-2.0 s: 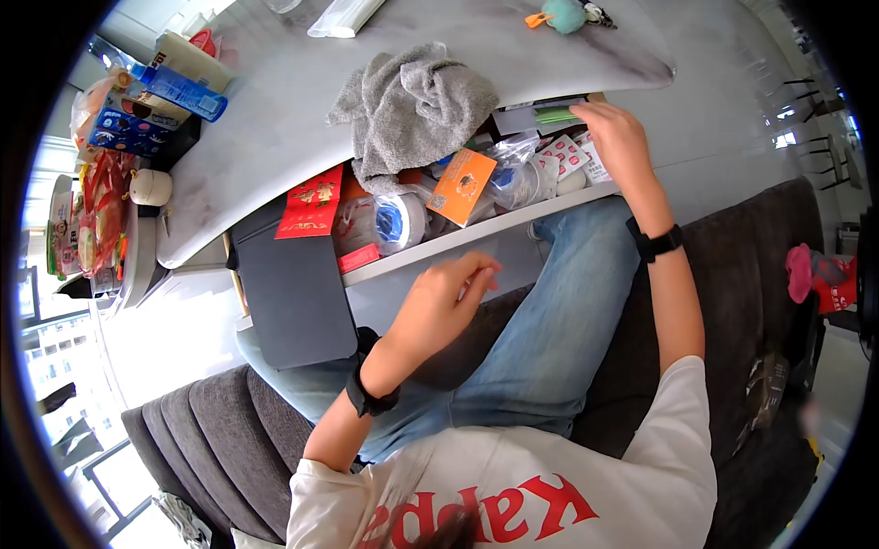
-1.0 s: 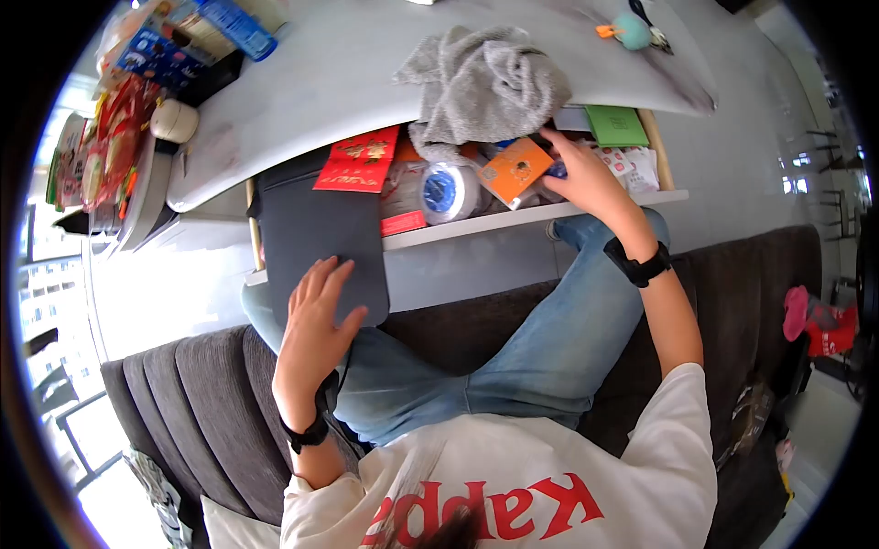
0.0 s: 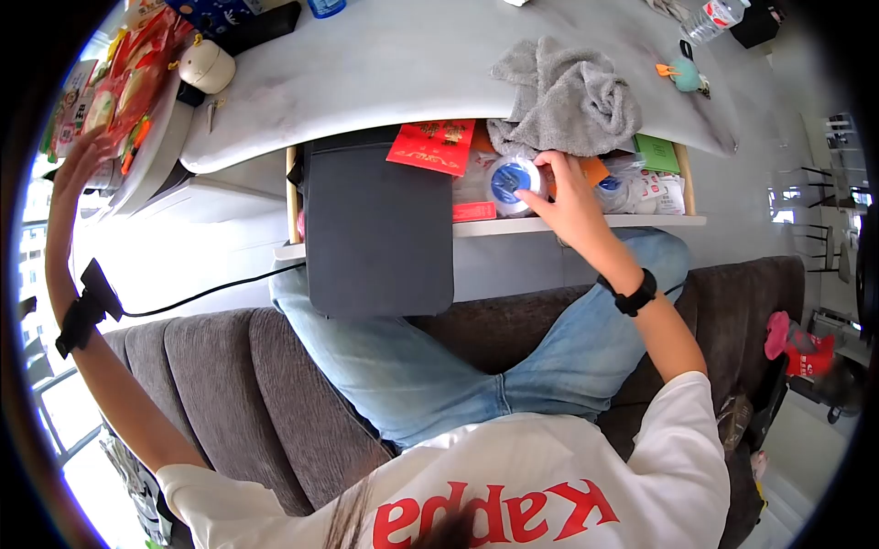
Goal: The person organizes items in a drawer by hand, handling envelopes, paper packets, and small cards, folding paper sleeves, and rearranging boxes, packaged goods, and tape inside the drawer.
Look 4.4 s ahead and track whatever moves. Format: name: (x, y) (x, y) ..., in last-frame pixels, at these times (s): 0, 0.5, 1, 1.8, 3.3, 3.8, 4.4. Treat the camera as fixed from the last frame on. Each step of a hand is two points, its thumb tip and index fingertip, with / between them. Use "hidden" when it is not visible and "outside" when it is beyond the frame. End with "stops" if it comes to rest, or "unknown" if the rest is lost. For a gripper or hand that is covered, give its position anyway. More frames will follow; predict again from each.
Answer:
gray towel: (566, 99) (566, 99) (566, 99) (566, 99) (566, 99) (561, 123) (547, 71)
bagged round lid with blue and pink center: (512, 184) (520, 190) (597, 180) (380, 57) (401, 11) (400, 19) (400, 19)
bagged white and blue lid: (615, 184) (615, 184) (624, 181) (637, 176) (638, 48) stops
right hand: (524, 194)/(538, 159) (534, 192)/(549, 167) (626, 182)/(623, 171) (654, 166)/(658, 158) (623, 99)/(632, 67) (608, 149)/(602, 124) (546, 86)/(560, 33)

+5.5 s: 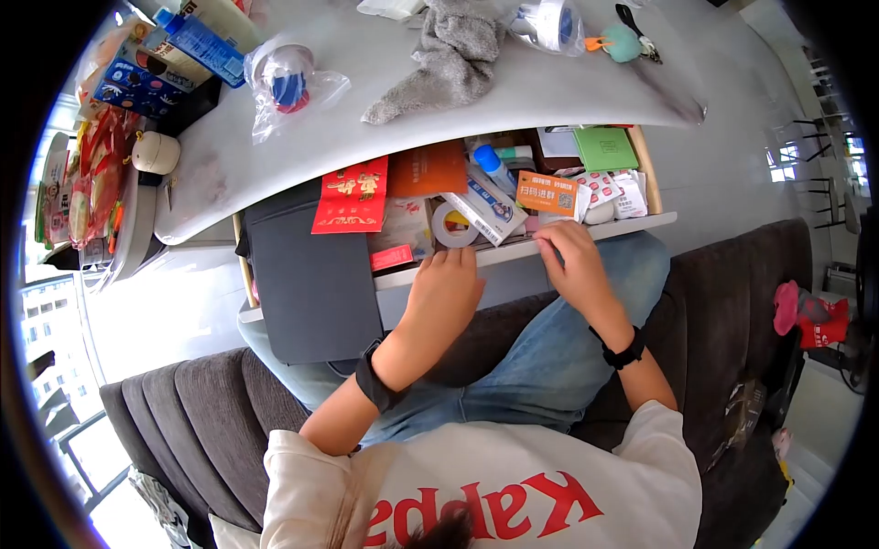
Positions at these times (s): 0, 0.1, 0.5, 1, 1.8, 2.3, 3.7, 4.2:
orange card: (547, 194) (547, 194) (543, 205) (535, 209) (549, 189) (558, 184) (405, 227) (400, 229)
white tape roll: (455, 224) (455, 224) (455, 224) (455, 224) (455, 224) (455, 224) (459, 216) (489, 211)
white and blue carton: (483, 205) (483, 205) (483, 205) (483, 205) (483, 205) (483, 205) (515, 175) (516, 173)
left hand: (477, 284)/(466, 260) (478, 291)/(467, 267) (474, 297)/(465, 270) (474, 300)/(467, 263) (468, 277)/(465, 231) (452, 273)/(448, 225) (377, 232)/(374, 218) (369, 232)/(371, 215)
right hand: (541, 243)/(543, 238) (543, 249)/(545, 244) (558, 219)/(566, 189) (551, 211)/(554, 196) (561, 181)/(557, 174) (571, 184)/(563, 174) (478, 230)/(472, 224) (511, 222)/(502, 213)

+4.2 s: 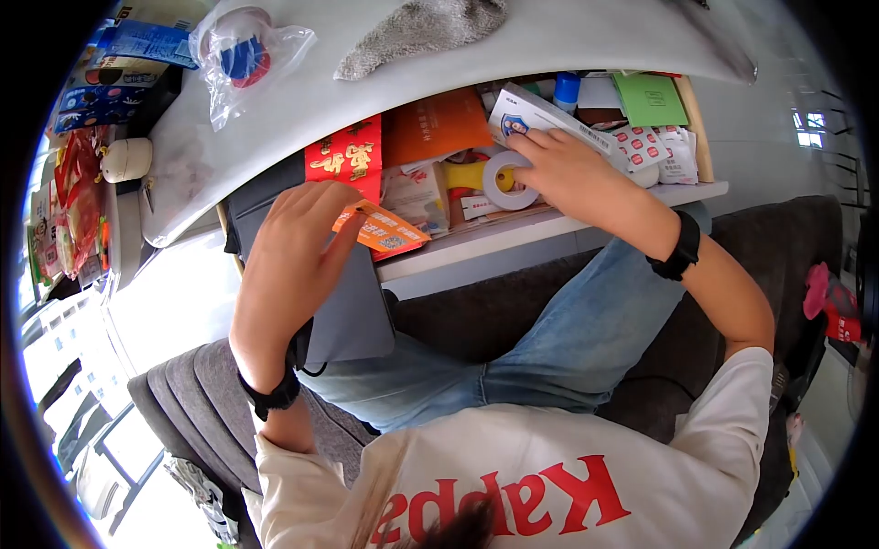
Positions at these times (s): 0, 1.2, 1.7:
orange card: (385, 229) (382, 248) (425, 237)
white tape roll: (510, 180) (554, 190) (576, 164)
left hand: (352, 224)/(353, 202) (353, 246)/(349, 229) (398, 233)/(400, 208)
right hand: (538, 187)/(526, 175) (585, 210)/(572, 176) (590, 175)/(594, 147)

